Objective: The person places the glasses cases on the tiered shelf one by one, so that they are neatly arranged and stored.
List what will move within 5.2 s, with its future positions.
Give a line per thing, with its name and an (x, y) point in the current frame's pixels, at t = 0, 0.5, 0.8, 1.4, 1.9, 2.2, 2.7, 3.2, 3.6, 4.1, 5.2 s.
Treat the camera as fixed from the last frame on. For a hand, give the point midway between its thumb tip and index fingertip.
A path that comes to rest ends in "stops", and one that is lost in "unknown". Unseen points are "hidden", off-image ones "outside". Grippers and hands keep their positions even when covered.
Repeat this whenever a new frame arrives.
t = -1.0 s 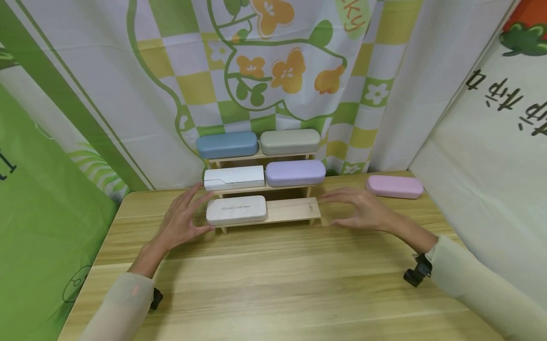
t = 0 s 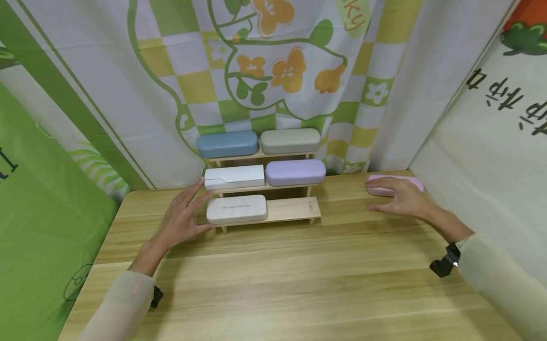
pink glasses case: (395, 185) (394, 184) (394, 184) (393, 185) (392, 185) (392, 185) (391, 188) (390, 192) (387, 193) (383, 191) (363, 194)
right hand: (371, 198) (380, 189) (384, 188) (388, 186) (393, 186) (395, 187) (395, 189) (392, 192) (391, 193) (388, 191) (370, 195)

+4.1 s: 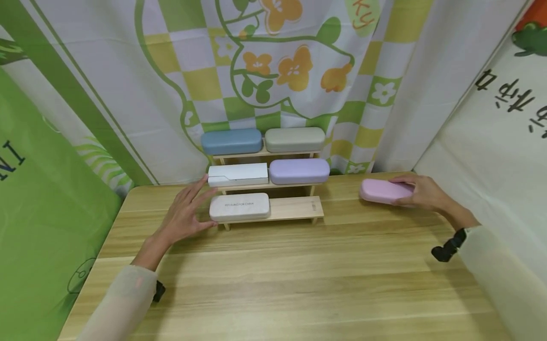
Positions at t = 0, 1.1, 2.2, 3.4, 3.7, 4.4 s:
pink glasses case: (387, 191) (368, 195) (334, 203) (308, 204) (304, 204) (302, 203)
right hand: (393, 192) (374, 196) (341, 203) (315, 205) (312, 204) (309, 206)

